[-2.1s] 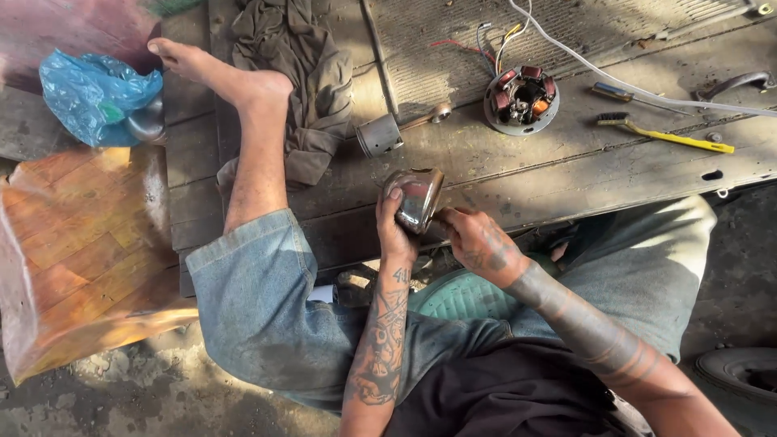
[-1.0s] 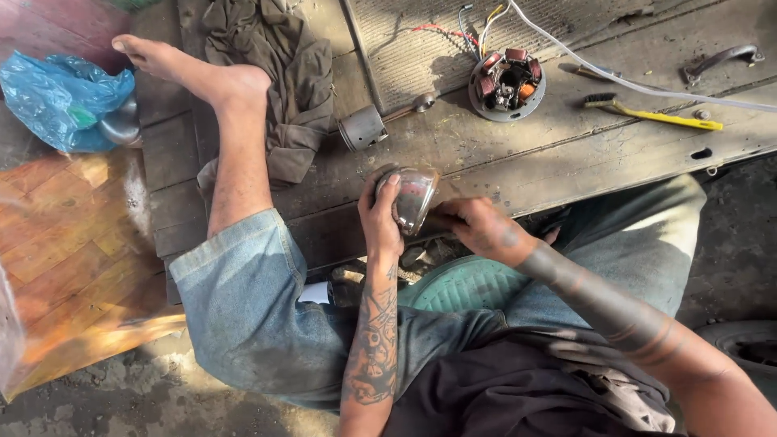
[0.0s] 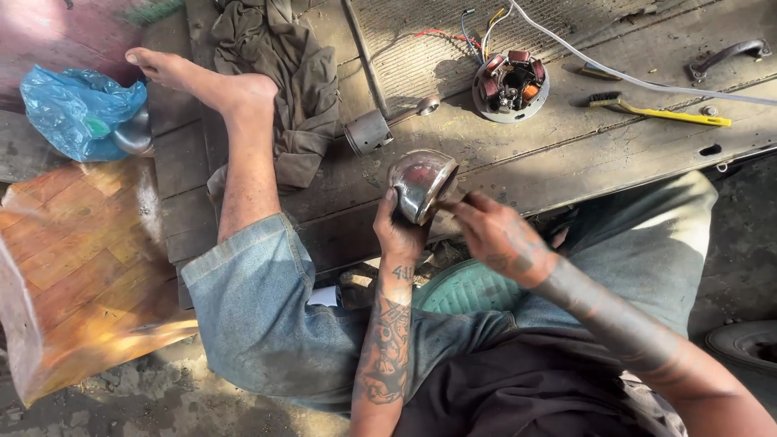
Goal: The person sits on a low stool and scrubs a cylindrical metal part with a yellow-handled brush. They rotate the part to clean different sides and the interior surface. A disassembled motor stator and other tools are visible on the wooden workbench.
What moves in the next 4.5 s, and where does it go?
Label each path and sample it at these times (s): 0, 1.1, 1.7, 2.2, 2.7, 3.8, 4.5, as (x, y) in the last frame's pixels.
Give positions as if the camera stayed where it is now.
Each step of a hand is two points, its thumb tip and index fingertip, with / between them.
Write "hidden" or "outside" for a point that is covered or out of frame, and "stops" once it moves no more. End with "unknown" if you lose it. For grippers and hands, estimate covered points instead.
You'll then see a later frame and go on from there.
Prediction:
chrome cup-shaped metal housing: (422, 186) (407, 198) (406, 203) (407, 203) (392, 207) (405, 201) (406, 208)
yellow-handled wire brush: (480, 218) (490, 200) (470, 242) (472, 244) (482, 242) (481, 218) (495, 189)
left hand: (392, 184)/(403, 175) (366, 202)/(386, 178) (371, 203)/(380, 193) (374, 204)/(384, 192) (367, 212)/(366, 184) (373, 185)/(386, 185) (378, 189)/(386, 185)
right hand: (454, 224)/(447, 218) (472, 200)/(461, 200) (436, 242)/(430, 239) (437, 242)/(434, 240) (470, 242)/(461, 244) (466, 227)/(457, 226) (467, 206)/(470, 211)

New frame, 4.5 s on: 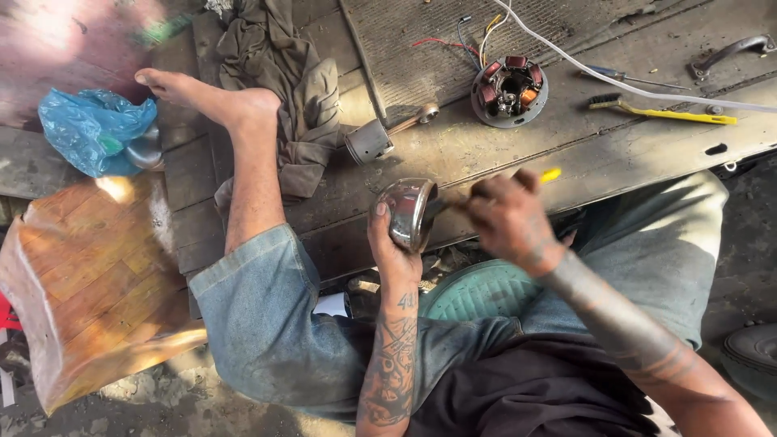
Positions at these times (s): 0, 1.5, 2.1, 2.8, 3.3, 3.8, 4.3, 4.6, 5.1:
chrome cup-shaped metal housing: (407, 215) (422, 218) (430, 212) (441, 223) (450, 223) (439, 220) (436, 223) (435, 226) (427, 207)
yellow-handled wire brush: (495, 193) (530, 172) (536, 190) (567, 149) (516, 157) (535, 129) (508, 126) (478, 169) (525, 128)
left hand: (378, 196)/(387, 192) (378, 197)/(406, 192) (416, 218)/(410, 194) (410, 210)/(426, 203) (407, 203)/(446, 203) (398, 209)/(442, 218) (401, 210)/(451, 222) (396, 212)/(445, 219) (388, 217)/(402, 181)
right hand: (467, 211)/(470, 216) (493, 184)/(486, 186) (501, 203)/(499, 211) (520, 164)/(517, 171) (483, 182)/(479, 191) (479, 161)/(484, 167) (452, 171)/(465, 178) (445, 224)/(441, 226) (476, 146)/(471, 139)

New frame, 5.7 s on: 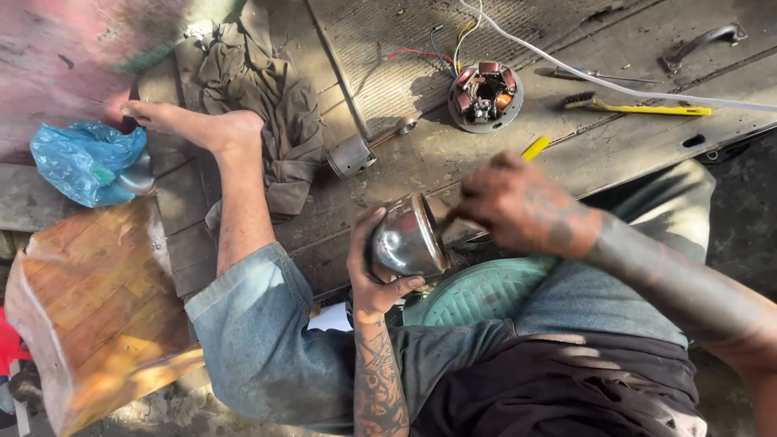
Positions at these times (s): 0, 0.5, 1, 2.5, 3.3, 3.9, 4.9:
chrome cup-shaped metal housing: (408, 239) (404, 250) (420, 219) (417, 214) stops
yellow-handled wire brush: (489, 187) (489, 195) (521, 207) (473, 220) (476, 220) (479, 227) (484, 228)
left hand: (423, 281)/(380, 211) (413, 294)/(380, 218) (441, 243)/(408, 191) (428, 207)/(414, 186) stops
right hand: (462, 218)/(465, 217) (454, 221)/(465, 225) (521, 195)/(510, 180) (457, 208)/(437, 186) (454, 208)/(436, 186) (465, 220)/(446, 198) (470, 222)/(453, 201)

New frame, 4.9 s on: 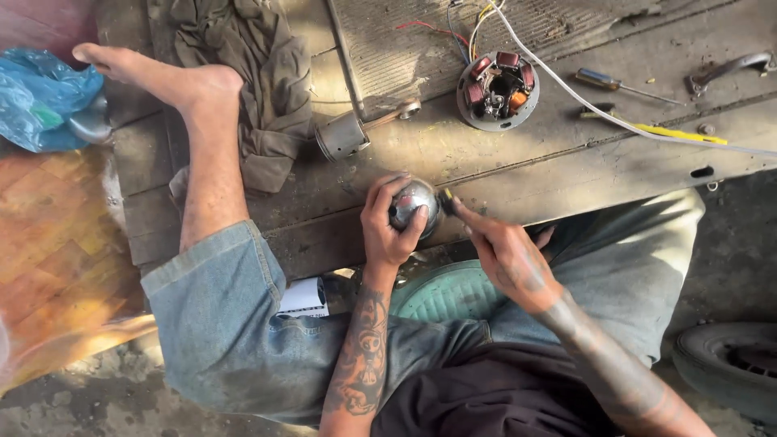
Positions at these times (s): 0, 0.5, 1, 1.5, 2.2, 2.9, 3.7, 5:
yellow-handled wire brush: (482, 235) (480, 234) (471, 223) (485, 243) (478, 242) (472, 227) (473, 232) (473, 226)
right hand: (468, 228)/(453, 202) (466, 229)/(449, 198) (460, 214)/(441, 185) (466, 237)/(451, 212) (464, 239)/(446, 210) (450, 215)/(430, 185) (456, 218)/(440, 189) (457, 215)/(438, 192)

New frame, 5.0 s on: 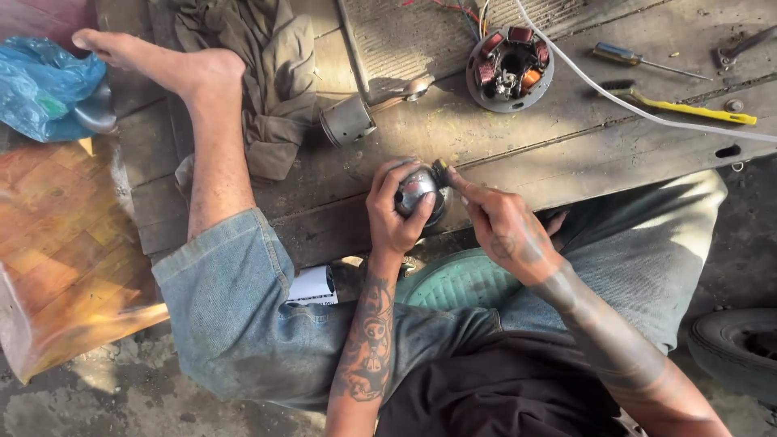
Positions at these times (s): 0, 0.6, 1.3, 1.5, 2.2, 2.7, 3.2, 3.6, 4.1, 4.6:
yellow-handled wire brush: (482, 211) (488, 215) (485, 214) (491, 228) (489, 220) (487, 211) (492, 219) (484, 209) (497, 227) (483, 211)
right hand: (466, 200)/(445, 177) (472, 209)/(452, 182) (474, 207)/(454, 180) (471, 206)/(451, 176) (468, 209)/(450, 179) (468, 200)/(450, 178) (472, 214)/(452, 184) (466, 197)/(445, 171) (483, 216)/(464, 191) (469, 199)/(449, 170)

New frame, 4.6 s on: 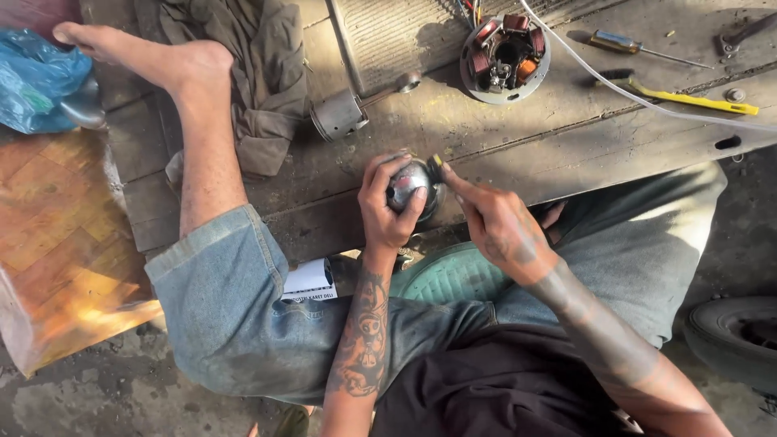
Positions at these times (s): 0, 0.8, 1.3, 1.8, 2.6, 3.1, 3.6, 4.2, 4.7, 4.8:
yellow-handled wire brush: (476, 208) (506, 244) (496, 175) (483, 162) (474, 164) (473, 158) (478, 154) (471, 156) (479, 151) (482, 148)
left hand: (423, 186)/(412, 157) (411, 198)/(405, 165) (402, 186)/(414, 159) (412, 181)/(415, 163) (411, 180)/(413, 159) (413, 179)/(413, 157) (410, 178)/(411, 157) (404, 176)/(406, 153) (393, 170)/(401, 148) (396, 172)/(403, 149)
right hand: (461, 195)/(442, 166) (479, 252)/(474, 234) (466, 201)/(467, 189) (457, 191)/(457, 182) (449, 201)/(447, 190) (451, 192)/(450, 184) (454, 188)/(451, 177) (441, 188)/(445, 181) (446, 177)/(449, 166) (445, 174)/(447, 163)

